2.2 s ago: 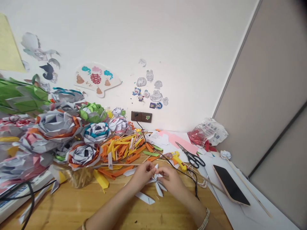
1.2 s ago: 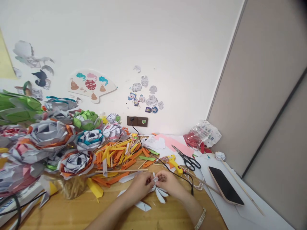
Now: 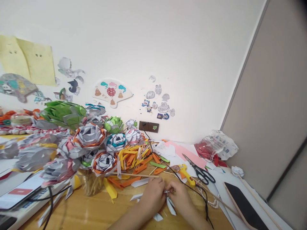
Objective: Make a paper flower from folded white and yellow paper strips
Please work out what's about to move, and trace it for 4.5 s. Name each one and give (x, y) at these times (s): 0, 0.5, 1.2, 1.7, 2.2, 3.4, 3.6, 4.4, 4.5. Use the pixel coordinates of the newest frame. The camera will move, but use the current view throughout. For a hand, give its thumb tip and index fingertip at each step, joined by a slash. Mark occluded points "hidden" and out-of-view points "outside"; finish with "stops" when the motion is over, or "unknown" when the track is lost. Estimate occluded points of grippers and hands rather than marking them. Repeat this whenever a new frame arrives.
white folded paper flower: (166, 195) (167, 197) (167, 184) (169, 185) (167, 190) (169, 183) (168, 182) (169, 197) (169, 196)
left hand: (162, 192)/(165, 194) (168, 197)/(164, 197) (167, 188)/(162, 187) (167, 179)/(168, 178) (162, 181)/(165, 185) (168, 180)/(165, 183) (168, 179)/(164, 183) (170, 188)/(164, 187) (170, 188)/(163, 187)
right hand: (169, 193)/(167, 194) (169, 193)/(163, 197) (176, 178)/(176, 186) (170, 182)/(169, 180) (171, 185)/(169, 179) (172, 181)/(170, 180) (171, 181)/(169, 178) (170, 187)/(172, 184) (170, 187)/(171, 185)

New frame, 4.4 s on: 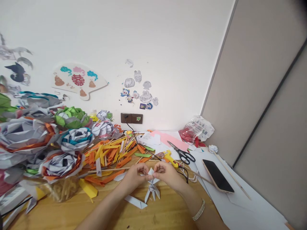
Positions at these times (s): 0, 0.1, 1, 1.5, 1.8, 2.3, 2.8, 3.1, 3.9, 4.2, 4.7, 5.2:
white folded paper flower: (152, 185) (152, 184) (150, 185) (149, 185) (149, 184) (150, 184) (150, 184) (151, 184) (146, 187) (146, 186) (146, 188) (146, 190)
right hand: (153, 176)/(154, 172) (152, 175)/(154, 173) (151, 174)/(152, 173) (153, 175)/(153, 176) (151, 179)/(153, 176) (149, 181)/(153, 175) (149, 180)/(155, 177) (151, 179)/(154, 178) (150, 181)/(146, 183) (151, 182)/(145, 180) (151, 184)/(143, 184) (150, 190)/(142, 187)

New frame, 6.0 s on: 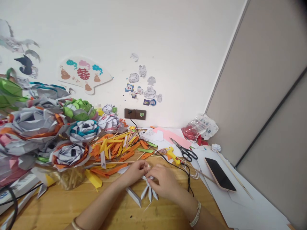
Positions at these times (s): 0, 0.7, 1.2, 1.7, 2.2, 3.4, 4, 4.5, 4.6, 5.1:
white folded paper flower: (148, 182) (156, 171) (157, 162) (160, 168) (154, 170) (155, 166) (149, 182) stops
left hand: (152, 168)/(148, 170) (151, 162)/(150, 163) (151, 161)/(148, 162) (157, 171)/(154, 173) (155, 165)/(155, 166) (154, 164)/(153, 169) (152, 177)/(146, 176) (147, 181)/(146, 176) (147, 181)/(147, 176) (150, 175)/(150, 173)
right hand: (149, 180)/(147, 181) (161, 159)/(159, 163) (164, 159)/(163, 159) (163, 162)/(159, 159) (154, 166)/(153, 165) (157, 165)/(156, 165) (149, 178)/(154, 175) (150, 181)/(153, 177) (151, 181)/(153, 178) (151, 180)/(149, 180)

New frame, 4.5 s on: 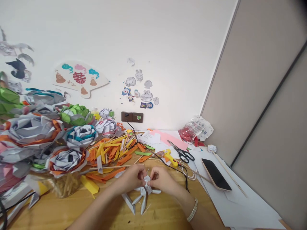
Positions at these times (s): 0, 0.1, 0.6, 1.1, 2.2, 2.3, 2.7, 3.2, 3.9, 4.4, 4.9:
left hand: (145, 184)/(144, 180) (145, 184)/(144, 179) (148, 179)/(148, 176) (149, 179)/(143, 178) (147, 179)/(143, 178) (147, 181)/(144, 179) (147, 181)/(144, 178) (149, 179)/(145, 179) (147, 187)/(145, 191) (143, 184)/(142, 186) (145, 188)/(143, 191)
right hand: (148, 185)/(151, 180) (149, 185)/(151, 182) (149, 184)/(147, 183) (147, 182)/(146, 183) (149, 189)/(140, 189) (148, 190)/(140, 186) (140, 195)/(142, 187) unknown

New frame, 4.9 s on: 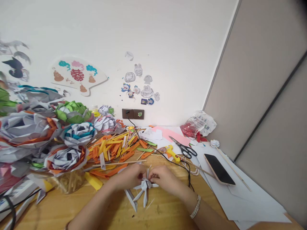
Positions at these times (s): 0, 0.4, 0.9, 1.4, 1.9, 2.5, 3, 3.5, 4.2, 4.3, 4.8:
white folded paper flower: (146, 183) (147, 179) (149, 175) (149, 176) (150, 176) (151, 174) (150, 170) (153, 165) (149, 162) (149, 163) (152, 166)
left hand: (147, 184)/(145, 186) (144, 189)/(146, 182) (151, 183)/(150, 176) (153, 183)/(150, 179) (154, 184)/(154, 179) (152, 180)/(153, 172) (150, 173)/(152, 167) (151, 171)/(153, 159) (147, 155)/(146, 154) (147, 156)/(147, 155) (153, 162)/(151, 163)
right hand: (150, 180)/(147, 183) (153, 176)/(149, 179) (152, 180)/(150, 175) (153, 182)/(152, 175) (152, 181)/(154, 175) (153, 180)/(153, 173) (158, 172)/(157, 165) (160, 159)/(159, 156) (155, 163)/(156, 162) (155, 162)/(156, 163) (153, 164)/(154, 163)

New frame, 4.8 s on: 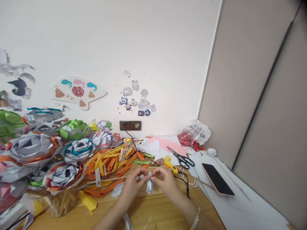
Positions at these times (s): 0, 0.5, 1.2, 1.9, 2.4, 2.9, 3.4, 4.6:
white folded paper flower: (149, 180) (150, 181) (149, 193) (151, 191) (147, 194) (147, 193) (147, 192) (145, 190)
left hand: (150, 176)/(148, 176) (150, 177)/(147, 177) (152, 187)/(148, 186) (151, 183)/(149, 187) (152, 183)/(147, 187) (150, 183)/(146, 184) (151, 183)/(147, 184) (148, 179)/(144, 182)
right hand: (151, 177)/(152, 176) (151, 178)/(153, 177) (148, 187)/(153, 185) (148, 184)/(154, 181) (147, 189)/(147, 188) (149, 186)/(147, 189) (149, 189)/(146, 189) (149, 189)/(142, 188)

